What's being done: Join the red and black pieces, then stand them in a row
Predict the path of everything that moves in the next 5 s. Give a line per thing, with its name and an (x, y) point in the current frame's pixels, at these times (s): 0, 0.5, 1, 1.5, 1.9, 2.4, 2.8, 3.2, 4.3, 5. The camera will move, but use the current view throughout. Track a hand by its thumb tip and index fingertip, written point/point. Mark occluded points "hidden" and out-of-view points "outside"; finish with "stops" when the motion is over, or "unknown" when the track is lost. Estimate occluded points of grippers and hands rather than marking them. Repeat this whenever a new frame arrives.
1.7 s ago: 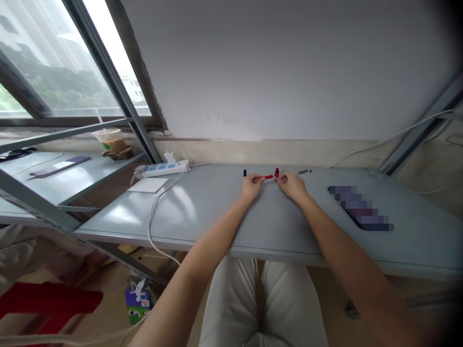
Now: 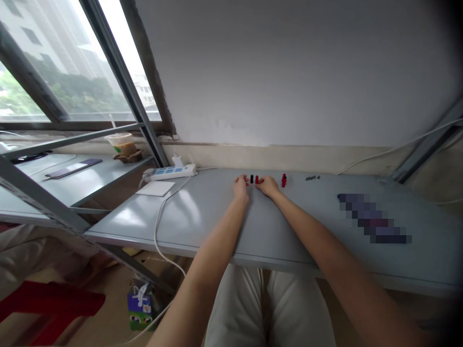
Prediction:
small red piece: (284, 182) (284, 182) (284, 182) (284, 182) (280, 185) (272, 189) (273, 188) (274, 188) (276, 189) (271, 180)
left hand: (244, 177)/(247, 177) (247, 174)/(250, 175) (280, 196)/(282, 185) (285, 189)/(287, 180) (280, 184)/(280, 186) (268, 189)/(268, 190) (269, 188)/(268, 190) (270, 188)/(269, 189) (272, 188)/(272, 187) (258, 179)/(257, 176)
right hand: (256, 186)/(257, 186) (260, 186)/(262, 184) (295, 195)/(292, 189) (288, 195)/(286, 188) (288, 193)/(285, 188) (292, 186)/(289, 185) (290, 184)/(291, 187) (289, 183)/(290, 187) (279, 194)/(279, 191) (270, 187)/(272, 186)

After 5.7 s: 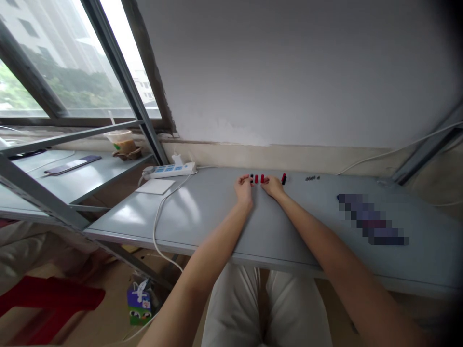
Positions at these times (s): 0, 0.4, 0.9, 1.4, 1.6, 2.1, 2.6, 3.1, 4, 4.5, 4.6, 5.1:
small black piece: (284, 180) (284, 180) (284, 180) (284, 180) (284, 180) (283, 182) (283, 183) (283, 185) (271, 186) (275, 191) (276, 191) (275, 182)
left hand: (250, 180)/(249, 176) (251, 180)/(250, 177) (251, 181)/(250, 177) (274, 194)/(275, 182) (282, 196)/(285, 180) (285, 187)/(285, 173) (281, 184)/(281, 181) (282, 186)/(281, 185) (266, 183)/(266, 185) (272, 189)/(271, 189) (271, 190)/(271, 189) (267, 185)/(268, 183)
right hand: (263, 184)/(262, 184) (262, 184)/(262, 184) (266, 185)/(266, 182) (297, 191)/(294, 189) (295, 192)/(291, 189) (290, 191)/(286, 187) (289, 190)/(284, 185) (290, 190)/(284, 185) (287, 184)/(288, 186) (281, 191)/(281, 190) (280, 194)/(279, 191) (277, 188)/(277, 188)

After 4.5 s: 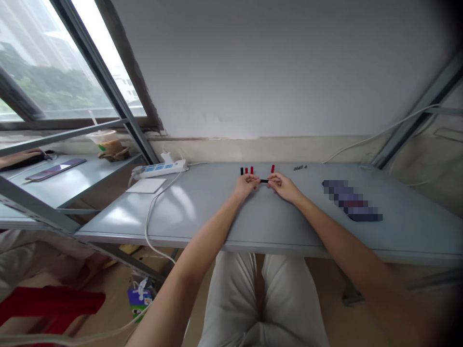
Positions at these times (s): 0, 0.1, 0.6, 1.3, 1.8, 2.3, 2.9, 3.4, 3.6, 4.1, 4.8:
small black piece: (263, 181) (264, 182) (263, 173) (256, 170) stops
left hand: (260, 180)/(260, 181) (260, 181)/(260, 180) (256, 176)/(256, 174) (237, 173)/(237, 172) (237, 174)/(237, 173) (234, 172)/(234, 171) (239, 173)/(240, 170) (259, 180)/(262, 176) (270, 188)/(274, 180) (277, 183)/(276, 167) (272, 175)/(274, 173)
right hand: (269, 182)/(269, 181) (268, 184)/(267, 181) (266, 180)/(266, 179) (256, 177)/(257, 176) (256, 177)/(257, 176) (266, 180)/(266, 179) (283, 179)/(281, 180) (282, 179)/(280, 179) (283, 179)/(280, 179) (283, 179)/(280, 178) (277, 182)/(274, 178)

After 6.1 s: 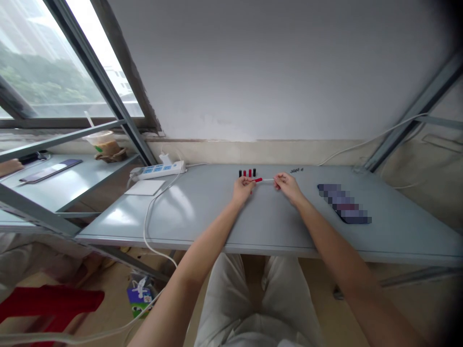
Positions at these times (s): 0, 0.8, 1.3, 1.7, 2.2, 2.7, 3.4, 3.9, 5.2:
small red piece: (258, 180) (259, 179) (257, 181) (256, 181) (264, 175) (276, 173) (266, 174) (264, 174) (260, 173)
left hand: (255, 183)/(253, 182) (255, 181)/(254, 183) (256, 181)/(254, 180) (263, 181)/(265, 182) (268, 172)/(270, 175) (269, 168)/(273, 171) (255, 167)/(260, 169) (234, 174)/(241, 175) (259, 190)/(258, 181)
right hand: (273, 176)/(275, 180) (274, 177)/(276, 180) (271, 178)/(272, 179) (272, 176)/(273, 178) (278, 171)/(278, 174) (281, 170)/(281, 172) (267, 179)/(269, 178) (262, 180)/(263, 179) unknown

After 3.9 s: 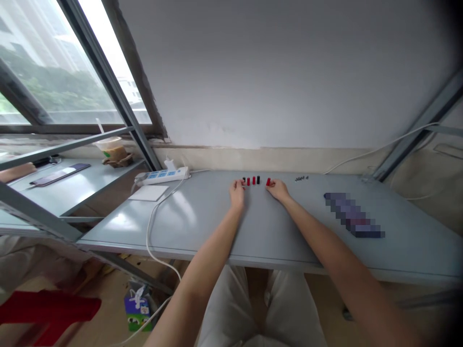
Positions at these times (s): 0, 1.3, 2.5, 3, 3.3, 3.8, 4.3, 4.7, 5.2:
small red piece: (268, 181) (264, 181) (264, 181) (265, 181) (265, 181) (265, 191) (268, 194) (266, 193) (265, 192)
left hand: (238, 181)/(245, 182) (263, 198)/(262, 189) (250, 185)/(253, 185) (251, 186)/(253, 186) (251, 187)/(252, 187) (262, 189)/(258, 186) (264, 194)/(265, 192) stops

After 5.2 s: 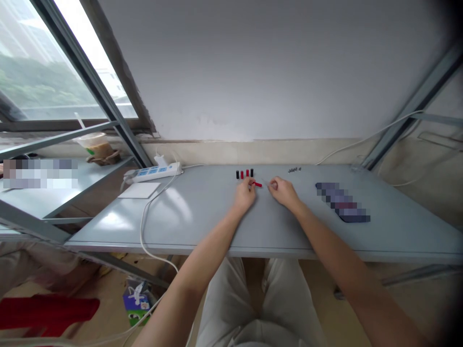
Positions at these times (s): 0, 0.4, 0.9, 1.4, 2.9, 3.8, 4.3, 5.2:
small black piece: (252, 173) (252, 173) (252, 173) (252, 173) (252, 173) (252, 173) (255, 178) (260, 185)
small red piece: (258, 184) (261, 187) (271, 172) (267, 170) stops
left hand: (255, 186)/(256, 183) (259, 188)/(263, 186) (260, 190)/(264, 189) (261, 191)/(264, 192) (257, 190)/(259, 192) (251, 190)/(253, 192) (253, 182)/(245, 173) (256, 184)/(256, 183)
right hand: (269, 187)/(269, 185) (262, 191)/(261, 190) (270, 175)/(271, 176) (267, 173)/(267, 176) (271, 177)/(273, 172) (250, 180)/(252, 178) (257, 183)/(257, 182) (265, 188)/(265, 187)

